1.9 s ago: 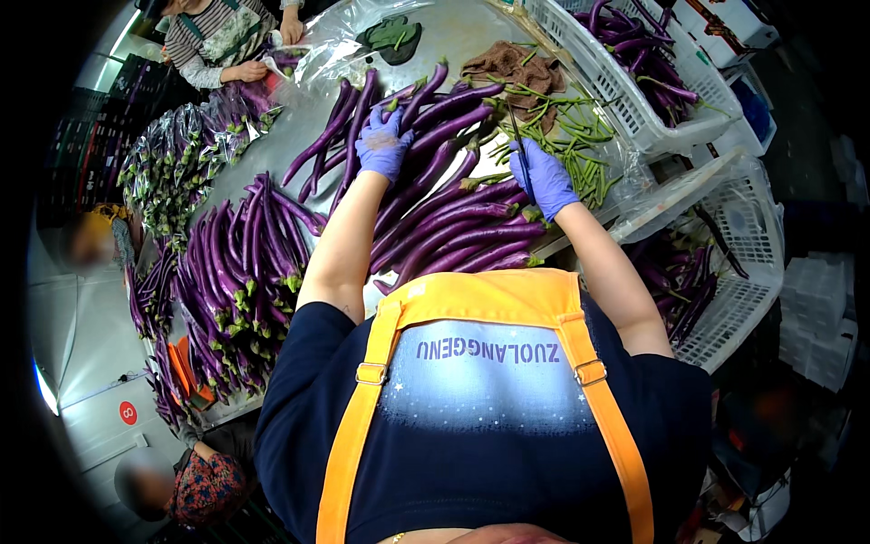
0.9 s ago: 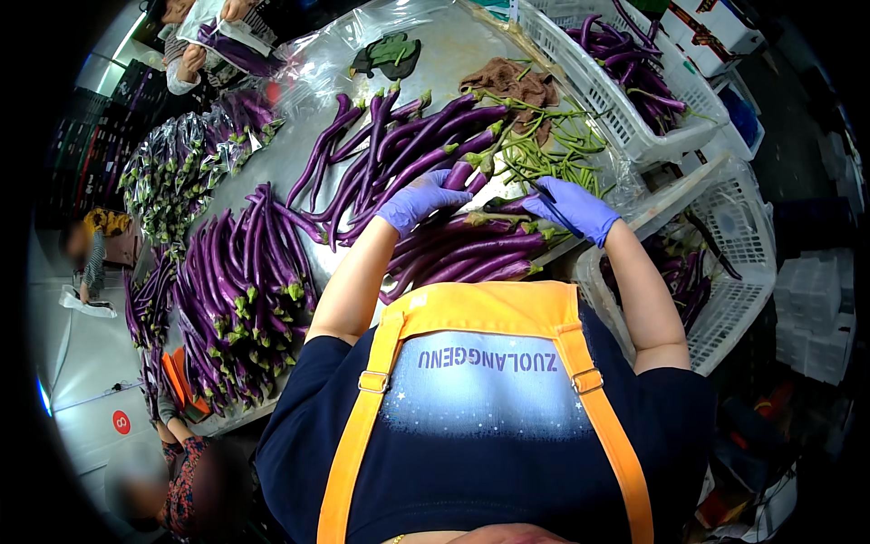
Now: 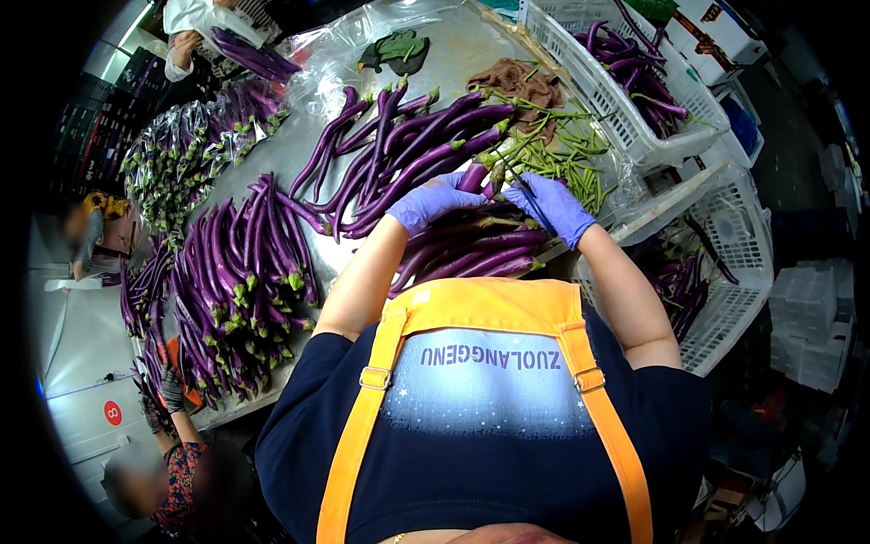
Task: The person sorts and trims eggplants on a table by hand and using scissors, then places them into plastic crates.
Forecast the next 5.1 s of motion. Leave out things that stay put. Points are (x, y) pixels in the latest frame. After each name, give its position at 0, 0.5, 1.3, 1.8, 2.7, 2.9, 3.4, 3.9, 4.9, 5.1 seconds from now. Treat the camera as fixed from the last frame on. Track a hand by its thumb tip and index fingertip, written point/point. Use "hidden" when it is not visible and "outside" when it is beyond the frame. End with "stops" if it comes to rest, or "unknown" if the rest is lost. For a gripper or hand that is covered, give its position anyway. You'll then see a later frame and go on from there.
blue-handled scissors: (527, 194) (521, 185) (521, 194) (521, 200) (560, 224) (540, 210) (533, 201) (594, 198) hidden hidden
bunch of thick purple eggplants: (469, 250) (469, 250) (469, 250) (469, 250) (469, 250) (469, 250) (469, 250) (469, 250) (435, 259) (430, 262)
left hand: (488, 201)/(490, 189) (483, 196)/(483, 185) (465, 208)/(456, 198) (473, 203)/(465, 195) (479, 184)/(478, 176) (480, 186)/(481, 178) (493, 196)/(471, 169) (466, 197)/(460, 197) (448, 299)/(436, 298) (430, 295)/(440, 307)
right hand: (511, 194)/(520, 190) (502, 183)/(519, 188) (548, 208)/(549, 202) (508, 201)/(523, 194) (534, 211)/(537, 218) (510, 202)/(524, 210) (512, 192)/(525, 195) (575, 182)/(579, 199) (504, 167)/(490, 135) (514, 174)/(502, 154)

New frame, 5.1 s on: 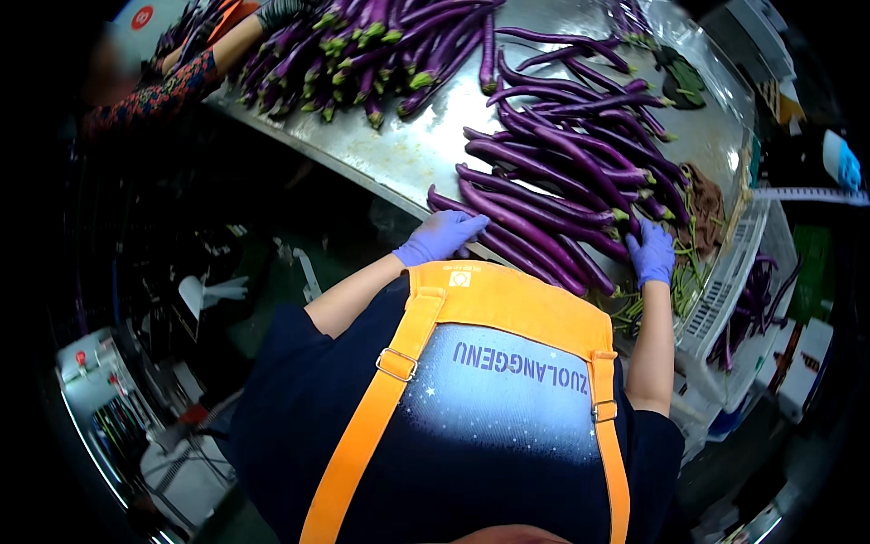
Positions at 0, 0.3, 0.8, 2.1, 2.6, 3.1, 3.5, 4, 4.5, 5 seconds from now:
bunch of thick purple eggplants: (533, 218) (536, 208) (531, 205) (531, 169) (538, 147) (576, 193) (579, 161) (602, 182) (592, 169) (602, 229)
left hand: (485, 224)/(476, 238) (513, 224)/(498, 223) (520, 230)/(511, 247) (540, 196)/(553, 205) (564, 173)/(558, 113) (593, 232)/(605, 105) (591, 236)/(631, 142) (597, 241)/(651, 169) (581, 237)/(632, 169) (561, 270)/(638, 219)
right hand: (626, 242)/(639, 222) (579, 169)/(584, 150) (578, 176)/(610, 131) (576, 196)/(571, 173) (567, 184)/(571, 113) (537, 243)/(583, 140) (527, 228)/(590, 150) (533, 248)/(599, 178) (534, 223)/(614, 166) (572, 221)/(593, 195)

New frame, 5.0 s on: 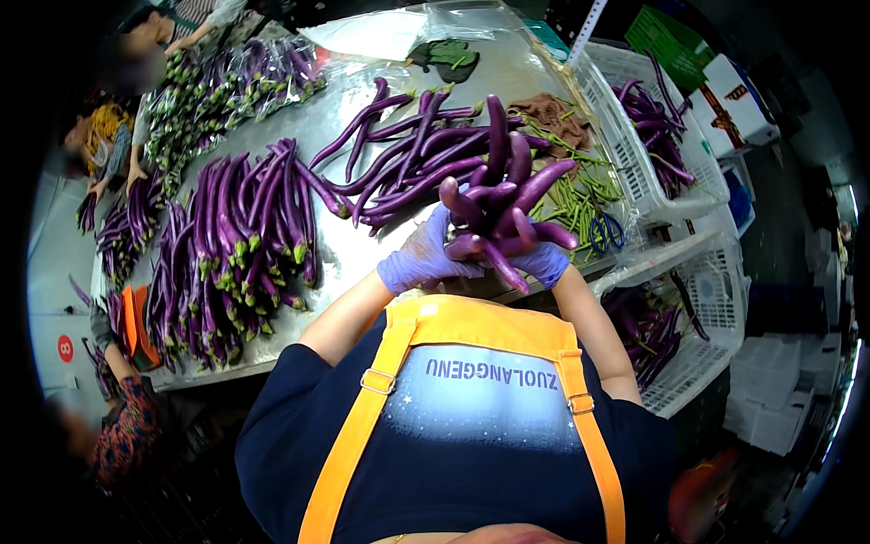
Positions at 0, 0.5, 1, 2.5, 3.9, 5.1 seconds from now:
bunch of thick purple eggplants: (498, 218) (491, 210) (425, 163) (213, 230) stops
bunch of slender purple eggplants: (421, 160) (421, 160) (421, 160) (421, 160) (442, 172) (466, 166)
left hand: (491, 276)/(500, 192) (481, 261)/(476, 188) (430, 235)/(368, 161) (151, 241)/(166, 242) (427, 206)/(440, 207) (453, 199)/(433, 147)
right hand: (479, 234)/(470, 205) (487, 237)/(477, 208) (438, 226)/(419, 187) (295, 191)/(291, 167) (442, 111)/(444, 83) (445, 190)/(428, 142)

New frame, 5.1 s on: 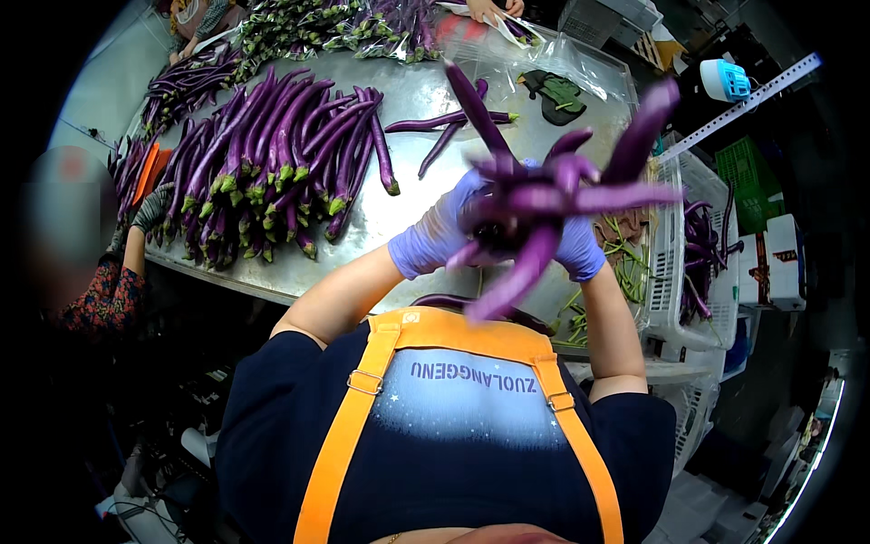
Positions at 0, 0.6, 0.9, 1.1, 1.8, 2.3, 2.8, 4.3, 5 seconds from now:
bunch of slender purple eggplants: (523, 204) (491, 228) (505, 235) (505, 239) (492, 203) (488, 219) (467, 194) (393, 155) (218, 164)
left hand: (511, 244)/(517, 187) (492, 244)/(497, 195) (484, 262)/(502, 211) (494, 263)/(514, 222) (491, 246)/(500, 205) (485, 192)/(506, 190) (477, 189)/(476, 168) (383, 183)/(370, 126) (209, 135)/(201, 130)
right hand: (506, 230)/(514, 178) (483, 254)/(495, 208) (484, 267)/(485, 233) (481, 278)/(482, 237) (479, 249)/(480, 220) (469, 244)/(475, 218) (476, 216)/(473, 183) (397, 182)/(394, 154) (205, 152)/(230, 132)

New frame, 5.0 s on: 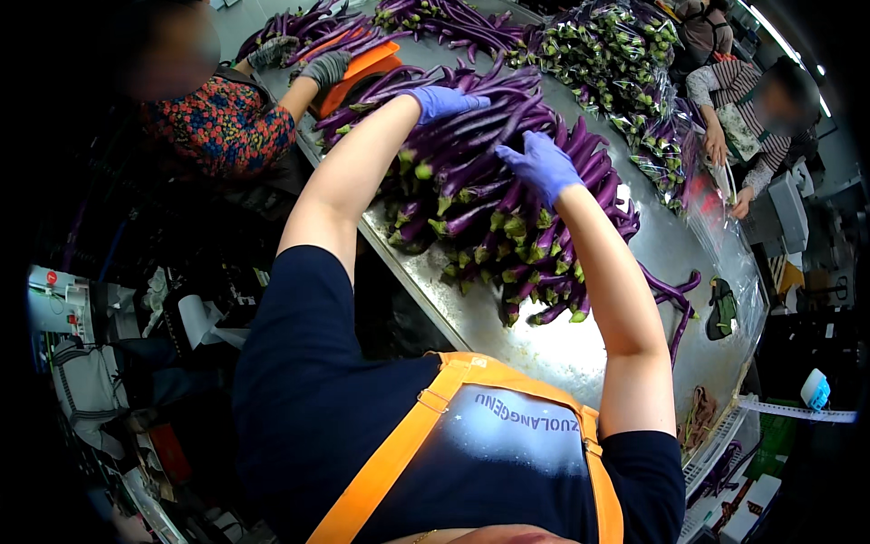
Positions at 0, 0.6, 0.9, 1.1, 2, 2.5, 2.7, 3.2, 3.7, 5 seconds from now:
bunch of slender purple eggplants: (476, 143) (558, 185) stops
dark eggplant with a hooked tip: hidden hidden (455, 130) (466, 121) (634, 380) (738, 490) hidden hidden hidden hidden
long thin eggplant: (678, 333) (678, 333) (678, 333) (678, 333) (678, 333) (678, 333) (678, 333) (656, 289) (653, 325) (519, 121)
thin eggplant with a green cap: (671, 305) (671, 305) (671, 305) (671, 305) (671, 305) (671, 305) (671, 305) (672, 323) (657, 340) (500, 112)
small thin wavy eggplant: (665, 307) (665, 307) (665, 307) (665, 307) (665, 307) (665, 307) (665, 307) (666, 309) (645, 332) (542, 112)
left hand: (496, 111)/(479, 88) (479, 99)/(491, 81) (448, 147)/(457, 123) (453, 139)/(452, 124) (622, 394)/(614, 395) (607, 409)/(598, 406) (606, 389)/(597, 384) (588, 382)/(583, 377) (596, 384)/(589, 375) (528, 158)/(517, 123)
right hand: (508, 145)/(534, 145) (646, 398)/(659, 394) (640, 425)/(652, 420) (638, 425)/(649, 421) (630, 399)/(631, 376) (727, 486)/(735, 492) (698, 421)/(704, 413) (670, 320)/(675, 301) (652, 345)/(658, 336) (616, 402)/(626, 385)

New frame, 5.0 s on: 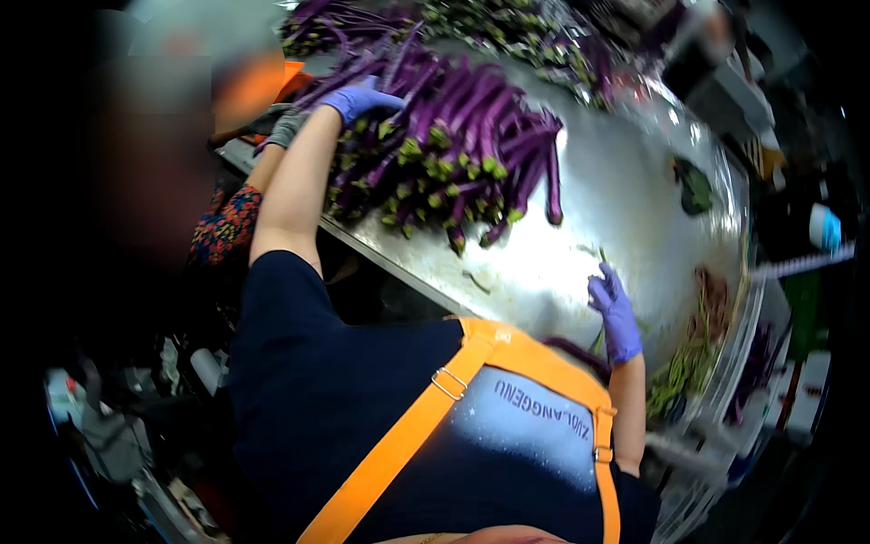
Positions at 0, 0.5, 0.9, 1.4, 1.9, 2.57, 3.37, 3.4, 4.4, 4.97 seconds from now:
long curved purple eggplant: (578, 352) (577, 353) (646, 321) (601, 299) (570, 356) (616, 257) hidden hidden hidden hidden
left hand: (401, 105)/(388, 85) (462, 282)/(472, 263) (568, 293)/(566, 289) (519, 285)/(514, 288) (522, 288)/(517, 290) (591, 316)/(588, 310) (506, 145)/(501, 128) (526, 161)/(525, 146) (626, 454)/(633, 423) (620, 443)/(610, 413)
right hand: (592, 286)/(601, 269) (583, 365)/(601, 347) (641, 329)/(646, 331) (610, 287)/(610, 287) (577, 353)/(570, 354) (618, 261)/(611, 247) (577, 319)/(578, 308) (575, 326)/(577, 314) (617, 443)/(597, 447) (617, 442)/(592, 450)

